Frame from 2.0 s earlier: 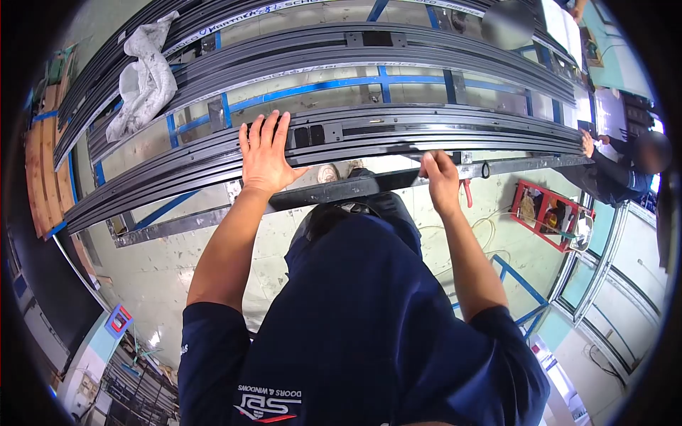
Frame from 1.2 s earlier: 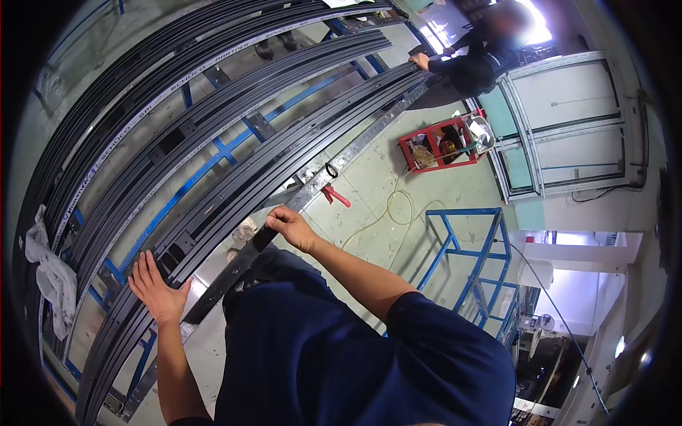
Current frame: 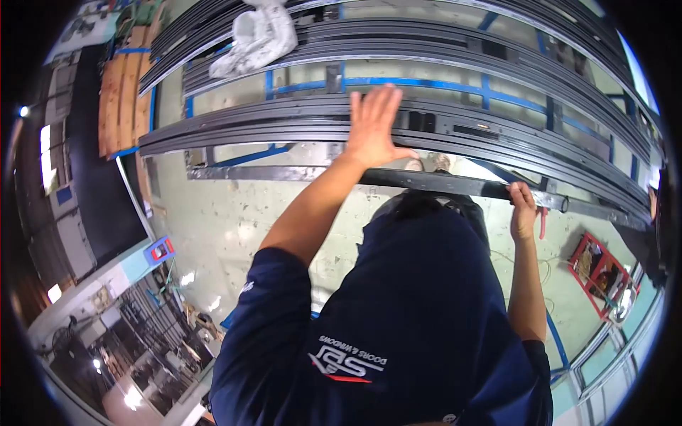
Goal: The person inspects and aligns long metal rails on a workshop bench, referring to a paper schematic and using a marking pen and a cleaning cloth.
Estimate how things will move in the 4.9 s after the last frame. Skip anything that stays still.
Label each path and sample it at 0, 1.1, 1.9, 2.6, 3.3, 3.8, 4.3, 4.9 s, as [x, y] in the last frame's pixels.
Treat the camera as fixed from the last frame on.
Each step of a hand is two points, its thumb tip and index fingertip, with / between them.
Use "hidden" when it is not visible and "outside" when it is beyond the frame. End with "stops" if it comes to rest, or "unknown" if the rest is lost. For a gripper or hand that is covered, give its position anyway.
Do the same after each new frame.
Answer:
thin silver marking pen: hidden hidden [422, 107] [453, 183] [439, 190] [454, 186] [458, 186] [528, 187]
long dark grooved metal rail: [422, 124] [415, 122] [418, 122] [422, 122] [423, 121] [418, 121] [408, 118] [403, 117]
left hand: [412, 153]/[394, 90] [295, 108]/[266, 101] [292, 109]/[268, 101] [291, 107]/[267, 101] [291, 109]/[267, 102] [290, 107]/[267, 101] [287, 106]/[264, 100] [286, 106]/[261, 100]
right hand: [514, 185]/[509, 188] [426, 110]/[428, 109] [428, 110]/[431, 109] [458, 184]/[451, 185] [444, 191]/[438, 189] [458, 187]/[453, 186] [461, 185]/[455, 185] [530, 191]/[525, 186]

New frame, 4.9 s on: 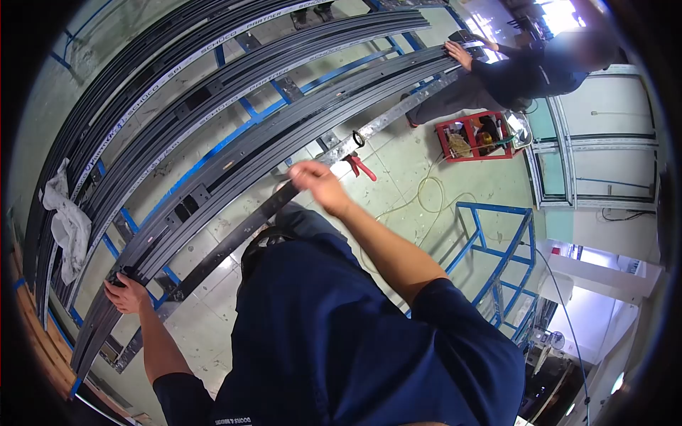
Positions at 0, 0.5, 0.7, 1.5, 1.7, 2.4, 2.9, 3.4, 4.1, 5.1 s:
thin silver marking pen: [291, 170] [355, 90] [353, 89] [350, 87] [348, 88] [347, 90] [368, 86] [380, 99] [331, 105] [142, 202]
left hand: [117, 272]/[103, 280] [199, 320]/[179, 330] [221, 323]/[201, 336] unknown
right hand: [293, 171]/[290, 172] [360, 92]/[361, 91] [357, 90]/[357, 88] [354, 87]/[356, 87] [352, 89]/[354, 88] [350, 90]/[353, 89] [368, 83]/[368, 88] [387, 94]/[381, 98] [339, 104]/[331, 113] [146, 203]/[148, 207]

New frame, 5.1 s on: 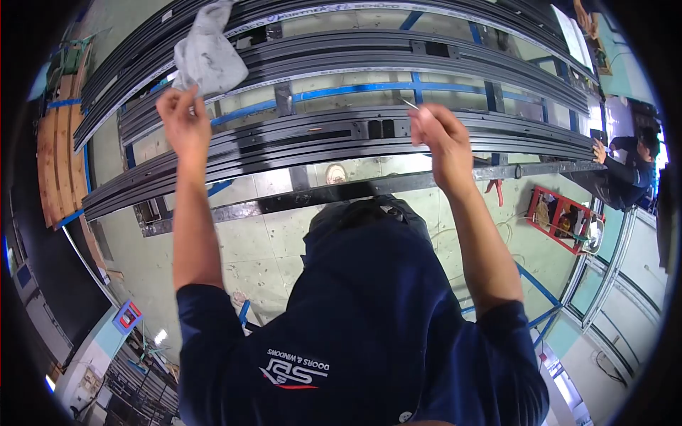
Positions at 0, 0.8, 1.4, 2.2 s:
grey-white cleaning cloth: [209, 55] [203, 68] [207, 58] [179, 36]
thin silver marking pen: [410, 105] [223, 95] [226, 78] [405, 126]
left hand: [197, 98]/[195, 84] [210, 92]/[221, 88] [222, 73]/[227, 72] [123, 66]/[114, 40]
right hand: [420, 112]/[409, 114] [221, 81]/[221, 90] [235, 89]/[236, 83] [411, 135]/[409, 143]

